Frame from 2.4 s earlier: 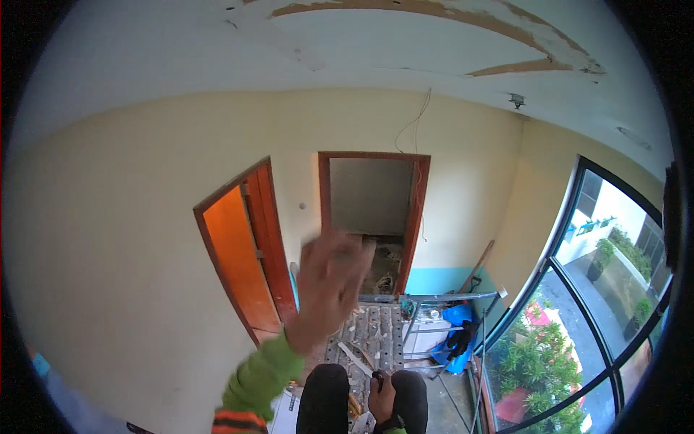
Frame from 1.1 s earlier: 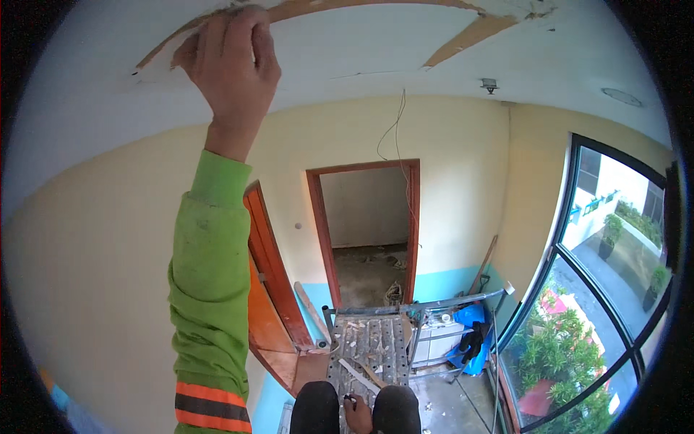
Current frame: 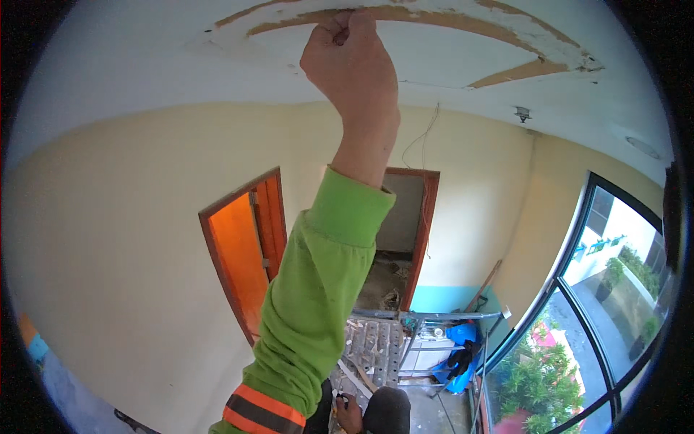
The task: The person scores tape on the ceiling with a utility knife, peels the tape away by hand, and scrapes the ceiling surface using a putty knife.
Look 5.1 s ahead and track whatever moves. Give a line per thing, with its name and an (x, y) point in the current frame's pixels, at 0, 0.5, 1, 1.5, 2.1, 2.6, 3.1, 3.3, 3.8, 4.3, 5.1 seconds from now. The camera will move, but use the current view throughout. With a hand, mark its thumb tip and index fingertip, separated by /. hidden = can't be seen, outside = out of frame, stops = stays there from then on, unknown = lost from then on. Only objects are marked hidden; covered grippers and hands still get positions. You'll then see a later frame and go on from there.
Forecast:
putty knife with black handle: (344, 400) (352, 403) (363, 393) (457, 230) (376, 56) (375, 49) (383, 34) (371, 40) (397, 99) (419, 109) (395, 119)
left hand: (372, 13)/(375, 28) (358, 3)/(370, 18) (341, 53)/(341, 61) (307, 194)/(306, 188) (377, 60)/(380, 48) (374, 54)/(377, 57) (384, 38)/(377, 32) (375, 40)/(373, 36) (355, 34)/(372, 29) (355, 33)/(387, 21) (362, 40)/(374, 34)
right hand: (341, 401)/(346, 394) (344, 403)/(351, 396) (361, 390)/(362, 388) (441, 250)/(449, 228) (365, 116)/(390, 59) (364, 119)/(381, 59) (363, 132)/(378, 72) (386, 218)/(407, 174) (377, 394)/(387, 381) (380, 394)/(388, 385) (388, 395)/(392, 389)

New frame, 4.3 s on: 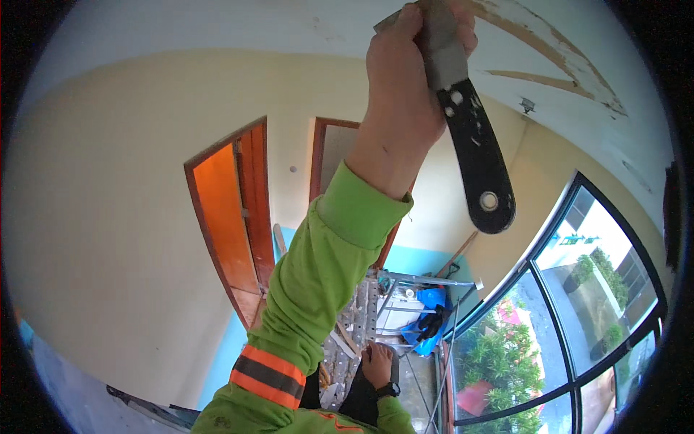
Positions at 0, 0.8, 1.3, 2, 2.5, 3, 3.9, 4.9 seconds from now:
putty knife with black handle: (455, 92) (437, 98) (414, 49) (427, 50) (449, 91) (421, 51) (429, 25) (427, 48)
left hand: (409, 5)/(442, 2) (422, 16)/(432, 13) (435, 13)/(437, 7) (435, 9)/(442, 16) (420, 11)/(444, 14) (440, 24)/(446, 21) (438, 16)/(429, 3) (445, 28)/(448, 31)

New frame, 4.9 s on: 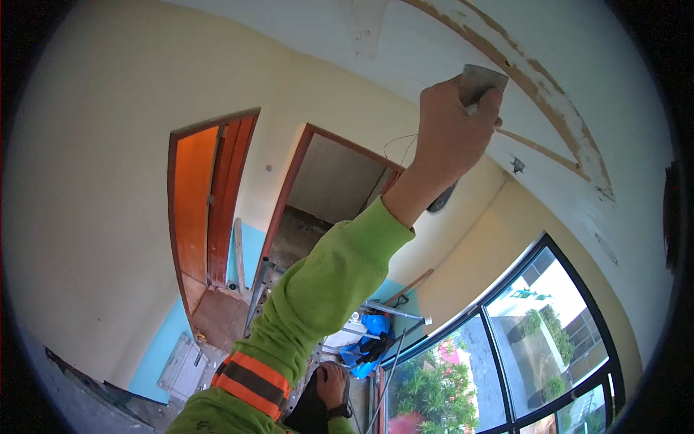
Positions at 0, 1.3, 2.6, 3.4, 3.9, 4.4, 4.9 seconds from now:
putty knife with black handle: (473, 103) (472, 103) (471, 101) (477, 142) (473, 95) (471, 151) (474, 111)
left hand: (497, 93)/(495, 94) (501, 81)/(500, 85) (497, 81)/(499, 85) (488, 81)/(497, 92) (499, 76)/(497, 77) (475, 74)/(501, 91) (498, 76)/(499, 81)

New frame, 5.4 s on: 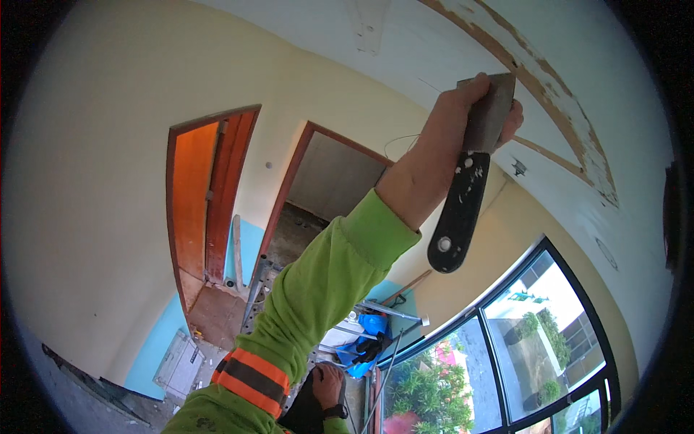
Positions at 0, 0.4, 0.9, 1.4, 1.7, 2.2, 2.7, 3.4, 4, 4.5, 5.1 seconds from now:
putty knife with black handle: (475, 154) (479, 115) (474, 109) (472, 104) (470, 162) (512, 172) (546, 137) (556, 129) (530, 99) (562, 133) (553, 133)
left hand: (485, 73)/(508, 91) (503, 80)/(505, 90) (502, 77)/(500, 86) (502, 73)/(501, 79) (481, 79)/(497, 95) (536, 131)/(532, 136) outside outside outside outside outside
right hand: (315, 370)/(317, 365) (316, 369)/(317, 365) (315, 370)/(317, 365) (315, 369)/(317, 365) (322, 366)/(323, 362) (506, 180)/(517, 159) (533, 137)/(538, 138) (540, 132)/(549, 131) (545, 127)/(538, 91) (542, 136)/(555, 135) (534, 123)/(544, 126)

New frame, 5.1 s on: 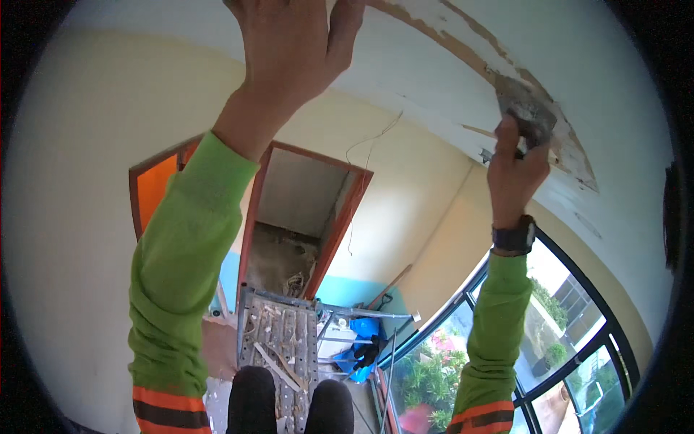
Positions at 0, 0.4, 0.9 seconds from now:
putty knife with black handle: (527, 128) (438, 109) (377, 77)
left hand: outside outside (265, 29)/outside
right hand: (506, 120)/(516, 121) (448, 94)/(438, 100) (439, 72)/(396, 58)

